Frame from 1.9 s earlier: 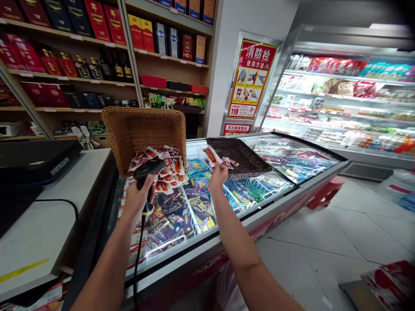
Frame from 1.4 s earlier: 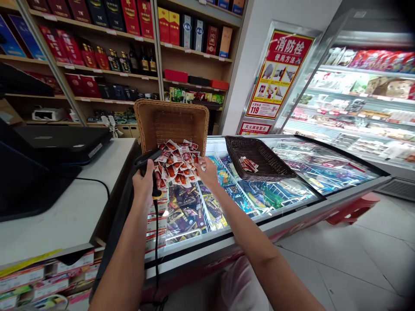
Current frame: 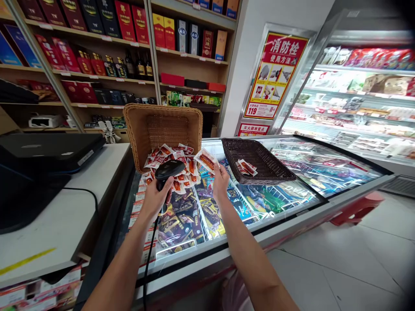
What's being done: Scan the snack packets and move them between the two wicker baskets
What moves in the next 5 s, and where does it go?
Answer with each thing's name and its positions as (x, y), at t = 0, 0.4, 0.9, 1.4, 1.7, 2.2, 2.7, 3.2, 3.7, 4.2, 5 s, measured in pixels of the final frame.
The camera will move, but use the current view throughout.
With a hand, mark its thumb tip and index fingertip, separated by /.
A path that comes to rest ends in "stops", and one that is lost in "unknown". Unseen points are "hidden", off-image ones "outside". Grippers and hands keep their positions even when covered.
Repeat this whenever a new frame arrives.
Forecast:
black handheld barcode scanner: (168, 171) (172, 172) (166, 169) (136, 168) (134, 170) (146, 169) (169, 171) (174, 174) (156, 168) (127, 168) (151, 169)
red and white snack packet: (207, 161) (206, 162) (210, 160) (241, 164) hidden hidden hidden hidden hidden hidden hidden
red and white snack packet: hidden hidden hidden hidden (192, 169) (198, 169) (204, 164) (200, 164) (240, 157) hidden hidden
left hand: (176, 179)/(169, 188) (181, 182)/(172, 192) (173, 175)/(168, 188) (146, 167)/(143, 178) (142, 168)/(142, 179) (152, 170)/(151, 181) (175, 180)/(168, 191) (180, 182)/(172, 194) (163, 170)/(159, 181) (135, 165)/(135, 177) (157, 171)/(155, 181)
right hand: (217, 163)/(211, 166) (216, 163)/(211, 165) (222, 161)/(214, 164) (213, 164)/(211, 162) (190, 177)/(192, 167) (196, 174)/(196, 169) (206, 172)/(203, 168) (204, 173)/(200, 170) (236, 162)/(236, 157) (195, 167)/(194, 168) (203, 172)/(196, 170)

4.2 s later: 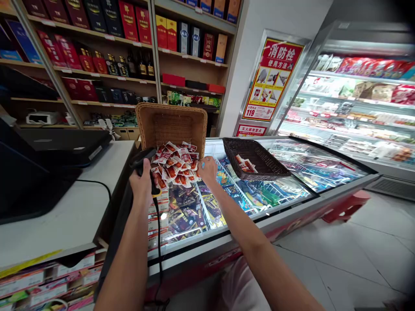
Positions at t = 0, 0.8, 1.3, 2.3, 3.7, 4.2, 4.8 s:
black handheld barcode scanner: (142, 160) (163, 161) (176, 162) (176, 163) (128, 159) (159, 159) (189, 168)
red and white snack packet: hidden (201, 161) (210, 149) (211, 162) hidden hidden hidden
left hand: (149, 157)/(148, 168) (169, 162)/(165, 172) (181, 166)/(175, 176) (180, 165)/(174, 176) (134, 157)/(136, 169) (168, 163)/(164, 172) (195, 177)/(186, 185)
right hand: (199, 162)/(198, 164) (207, 166)/(201, 165) (213, 157)/(215, 159) (208, 161)/(216, 153) (194, 165)/(197, 170) (216, 161)/(215, 164) (221, 161)/(219, 163)

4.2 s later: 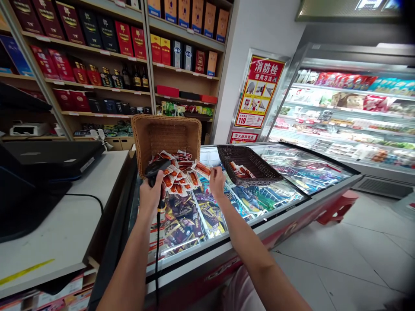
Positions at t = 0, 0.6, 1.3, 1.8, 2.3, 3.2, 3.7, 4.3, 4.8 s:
black handheld barcode scanner: (156, 169) (186, 177) (181, 173) (131, 172) (151, 171) (178, 174) (160, 172) (142, 172) (167, 171)
red and white snack packet: (202, 169) (208, 169) (231, 163) hidden hidden hidden hidden hidden hidden
red and white snack packet: hidden hidden hidden hidden (196, 167) (200, 168) (227, 160) hidden hidden
left hand: (165, 172)/(161, 182) (193, 186)/(184, 194) (188, 178)/(180, 188) (136, 169)/(139, 179) (158, 170)/(157, 182) (185, 180)/(177, 191) (167, 170)/(162, 182) (150, 168)/(148, 181) (176, 175)/(168, 186)
right hand: (213, 168)/(212, 172) (218, 168)/(215, 171) (237, 165)/(235, 165) (190, 174)/(192, 181) (205, 169)/(205, 173) (211, 167)/(211, 173) (234, 163)/(231, 166) (188, 181)/(191, 186) (210, 169)/(210, 171)

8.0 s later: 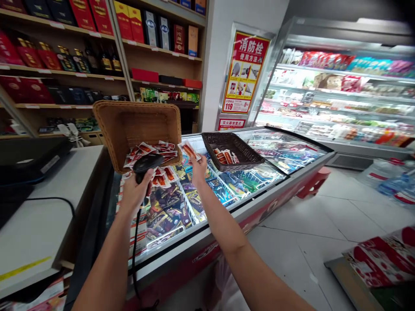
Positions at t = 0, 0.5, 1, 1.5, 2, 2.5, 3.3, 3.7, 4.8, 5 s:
black handheld barcode scanner: hidden (92, 169) (115, 164) (152, 168) (150, 165) (99, 168) (135, 164) (151, 167) (140, 163) (114, 166)
red and white snack packet: hidden (169, 176) (171, 157) (181, 155) (184, 152) hidden hidden hidden hidden hidden
red and white snack packet: hidden hidden hidden hidden hidden (169, 177) (176, 157) (181, 157) (197, 149) hidden
right hand: (199, 152)/(201, 153) (169, 162)/(172, 167) (180, 158)/(180, 166) (192, 158)/(190, 164) (196, 155)/(193, 163) (179, 159)/(178, 164) (185, 161)/(186, 168) (190, 161)/(192, 166) (207, 156)/(205, 160) (213, 156)/(213, 156)

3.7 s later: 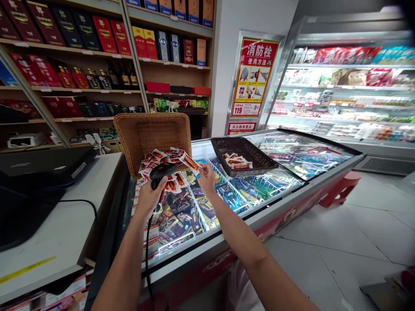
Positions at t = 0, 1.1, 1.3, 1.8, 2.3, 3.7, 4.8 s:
black handheld barcode scanner: (162, 172) (152, 169) (130, 172) (110, 176) (146, 170) (169, 173) hidden
red and white snack packet: (191, 162) (206, 154) hidden hidden hidden hidden hidden
red and white snack packet: hidden hidden hidden (160, 179) (180, 164) (193, 162) hidden
left hand: (168, 177)/(162, 189) (159, 173)/(154, 184) (136, 170)/(136, 181) (116, 173)/(122, 184) (152, 174)/(150, 186) (174, 180)/(166, 192) unknown
right hand: (199, 166)/(201, 171) (215, 160)/(214, 164) (222, 160)/(222, 161) (159, 187)/(165, 186) (186, 171)/(191, 173) (198, 166)/(203, 170) (222, 158)/(223, 156)

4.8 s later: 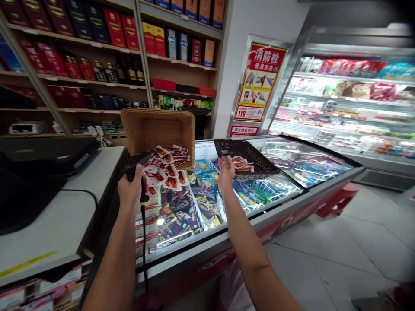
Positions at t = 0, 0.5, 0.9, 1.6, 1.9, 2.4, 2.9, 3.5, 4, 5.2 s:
black handheld barcode scanner: hidden (101, 167) (110, 166) (149, 165) (160, 166) (168, 169) (169, 169) (166, 170) (163, 171) (172, 169)
red and white snack packet: hidden hidden hidden (193, 164) (197, 162) (199, 162) (200, 162) (200, 162) (198, 163) (204, 160)
right hand: (225, 159)/(225, 157) (144, 170)/(155, 164) unknown

